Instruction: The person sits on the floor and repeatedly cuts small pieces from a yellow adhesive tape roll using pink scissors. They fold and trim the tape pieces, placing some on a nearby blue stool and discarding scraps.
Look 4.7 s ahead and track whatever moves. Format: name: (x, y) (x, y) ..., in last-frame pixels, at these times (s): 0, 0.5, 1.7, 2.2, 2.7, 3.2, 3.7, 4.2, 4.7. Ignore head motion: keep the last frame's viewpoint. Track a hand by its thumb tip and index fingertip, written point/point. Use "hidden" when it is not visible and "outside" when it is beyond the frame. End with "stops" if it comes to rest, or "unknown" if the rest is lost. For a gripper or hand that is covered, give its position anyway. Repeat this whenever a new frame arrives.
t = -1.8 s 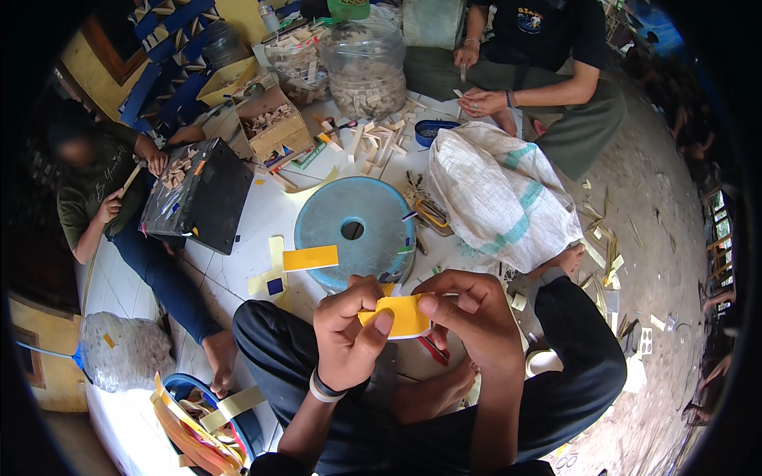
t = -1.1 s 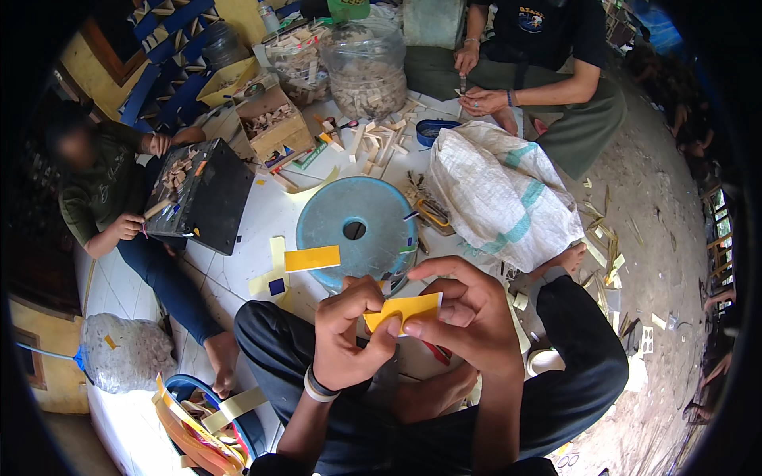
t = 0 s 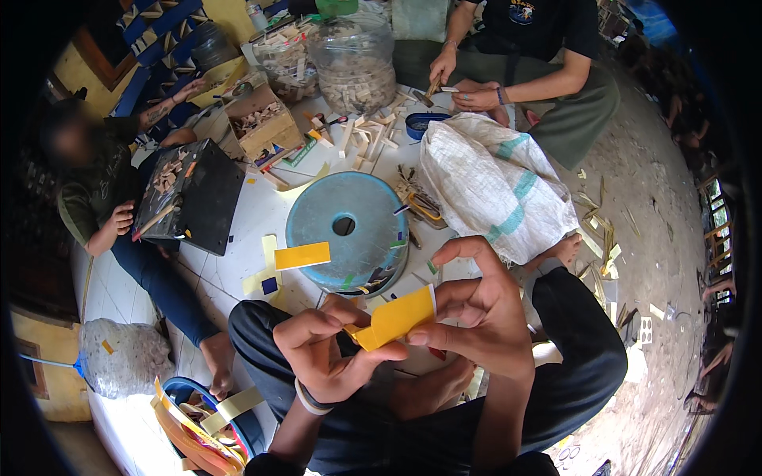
wooden piece covered in yellow tape: (395, 319) (382, 294) (385, 292) (384, 288) (375, 296) (380, 292) (383, 281) (384, 278) (402, 281)
left hand: (407, 356)/(327, 326) (378, 315)/(320, 297) (384, 317)/(357, 306) (381, 310)/(365, 296) (378, 312)/(362, 297) (384, 309)/(372, 291) (352, 301)/(365, 279) (367, 286)/(378, 269) (384, 304)/(390, 288)
right hand: (415, 337)/(434, 258) (399, 321)/(425, 249) (407, 303)/(444, 262) (409, 309)/(416, 278) (402, 303)/(403, 297) (410, 300)/(416, 285) (401, 296)/(415, 242) (406, 277)/(436, 238) (434, 279)/(439, 244)

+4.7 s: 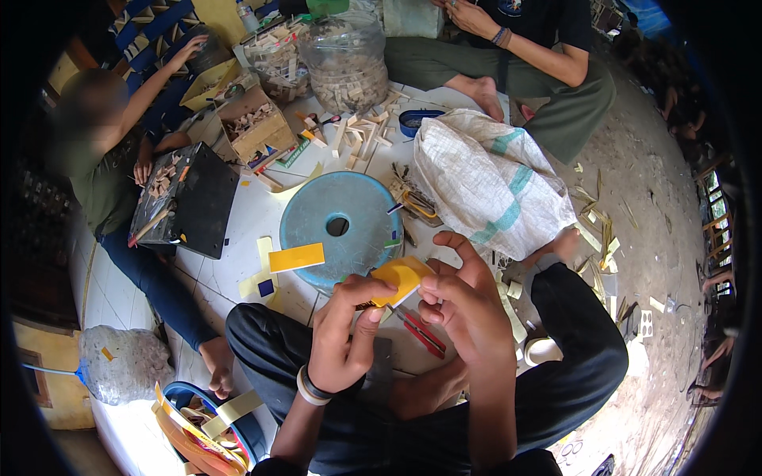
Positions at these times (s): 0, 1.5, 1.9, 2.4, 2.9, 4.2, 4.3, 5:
wooden piece covered in yellow tape: (395, 282) (395, 280) (393, 278) (389, 280) (388, 278) (379, 284) (381, 283) (398, 318)
left hand: (377, 306)/(383, 289) (364, 310)/(354, 254) (370, 308)/(357, 250) (373, 306)/(357, 248) (375, 297)/(354, 243) (366, 298)/(335, 241) (368, 298)/(337, 241) (342, 294)/(367, 249)
right hand: (428, 279)/(432, 243) (427, 267)/(422, 274) (413, 273)/(413, 275) (408, 274)/(406, 275) (406, 274)/(404, 275) (403, 278)/(400, 280) (405, 278)/(401, 279) (421, 307)/(405, 298)

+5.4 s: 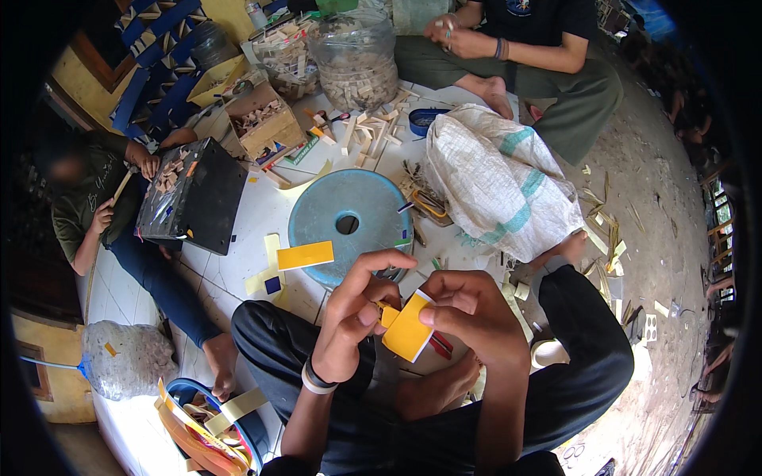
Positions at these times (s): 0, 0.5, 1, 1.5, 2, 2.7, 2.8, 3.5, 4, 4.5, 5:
wooden piece covered in yellow tape: (405, 326) (403, 329) (403, 326) (404, 327) (405, 322) (396, 306) (395, 305) (408, 310) stops
left hand: (378, 312)/(401, 261) (379, 310)/(400, 265) (397, 330)/(407, 268) (395, 340)/(402, 272) (392, 332)/(394, 266) (390, 310)/(382, 259) (390, 308)/(381, 258) (386, 323)/(385, 256) (399, 313)/(393, 263) (398, 313)/(391, 260) (392, 319)/(380, 260)
right hand: (421, 318)/(422, 312) (418, 323)/(420, 314) (420, 322)/(420, 314) (421, 321)/(421, 317) (418, 339)/(406, 295) (414, 302)/(417, 289) (413, 300)/(414, 288) (421, 308)/(420, 299) (421, 304)/(421, 297) (419, 304)/(424, 297) (413, 303)/(423, 300)

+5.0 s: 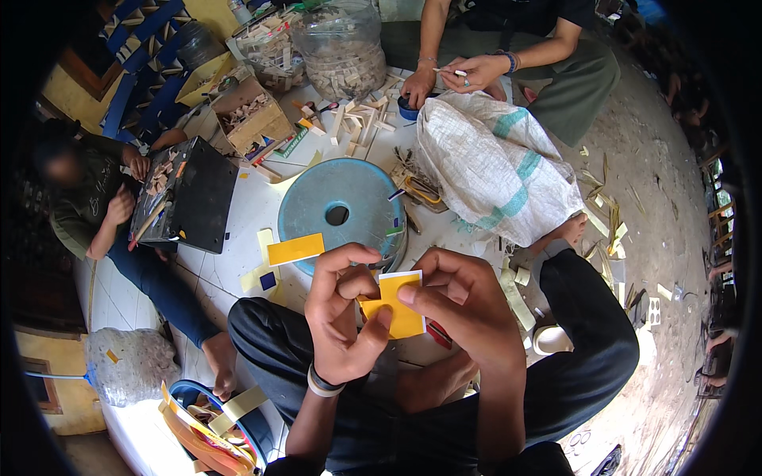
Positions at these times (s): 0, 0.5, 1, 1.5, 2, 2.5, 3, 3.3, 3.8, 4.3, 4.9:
wooden piece covered in yellow tape: (395, 306) (395, 300) (376, 283) (366, 273) (380, 284) (367, 307) (359, 281) (383, 298) (426, 304) (409, 274) (406, 281)
left hand: (382, 313)/(366, 252) (404, 316)/(368, 256) (384, 303)/(336, 245) (373, 294)/(351, 271) (380, 289)/(377, 272) (351, 272)/(349, 262) (339, 265)/(334, 253) (347, 279)/(350, 255) (385, 346)/(377, 323) (394, 300)/(393, 289) (386, 311)/(399, 305)
right hand: (402, 295)/(414, 292) (407, 292)/(414, 286) (399, 314)/(417, 216) (386, 284)/(414, 243) (402, 282)/(401, 267) (407, 277)/(406, 244) (375, 297)/(366, 288) (395, 308)/(391, 302) (449, 302)/(427, 283) (411, 263)/(393, 256) (413, 272)/(394, 269)

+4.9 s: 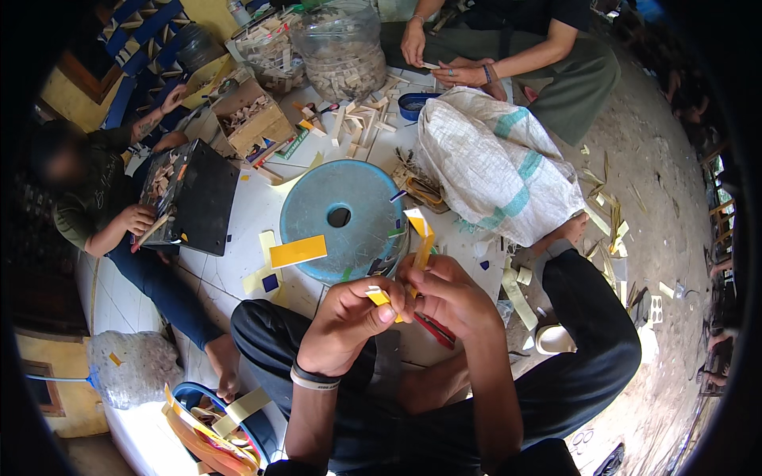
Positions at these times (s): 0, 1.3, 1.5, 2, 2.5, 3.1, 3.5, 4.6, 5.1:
wooden piece covered in yellow tape: (408, 283) (411, 276) (417, 280) (412, 272) (409, 271) (410, 258) (396, 266) (319, 279) (315, 284)
red utility knife: (433, 328) (433, 328) (433, 328) (433, 328) (433, 328) (433, 328) (433, 328) (416, 309) (381, 307)
left hand: (389, 313)/(402, 307) (389, 290)/(393, 275) (385, 273)/(402, 268) (374, 259)/(394, 249) (372, 262)/(384, 254) (389, 275)/(377, 255) (387, 288)/(393, 277) (317, 281)/(309, 277) (310, 285)/(316, 286)
right hand: (416, 274)/(396, 271) (423, 254)/(405, 254) (427, 257)/(407, 258) (424, 251)/(402, 257) (421, 252)/(399, 256) (415, 251)/(403, 249) (410, 264)/(390, 263) (419, 319)/(427, 308) (385, 317)/(385, 303)

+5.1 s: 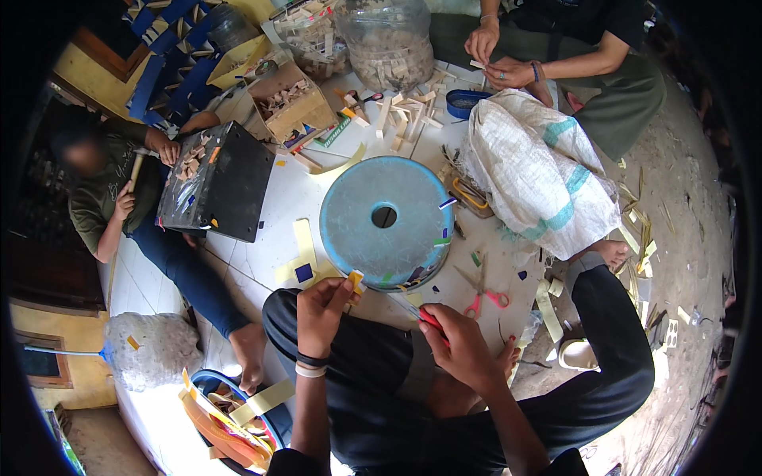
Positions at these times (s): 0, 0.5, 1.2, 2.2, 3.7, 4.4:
wooden piece covered in yellow tape: (355, 283) (389, 297) (392, 281) stops
red utility knife: (429, 319) (435, 288) (425, 280) (424, 277) (423, 273) (421, 280)
left hand: (349, 284)/(355, 285) (382, 293)/(388, 297) (390, 280)/(379, 293) stops
right hand: (425, 324)/(427, 310) (432, 298)/(434, 281) (450, 291)/(429, 271) (450, 286)/(426, 265) (452, 288)/(426, 263) (449, 305)/(430, 273)

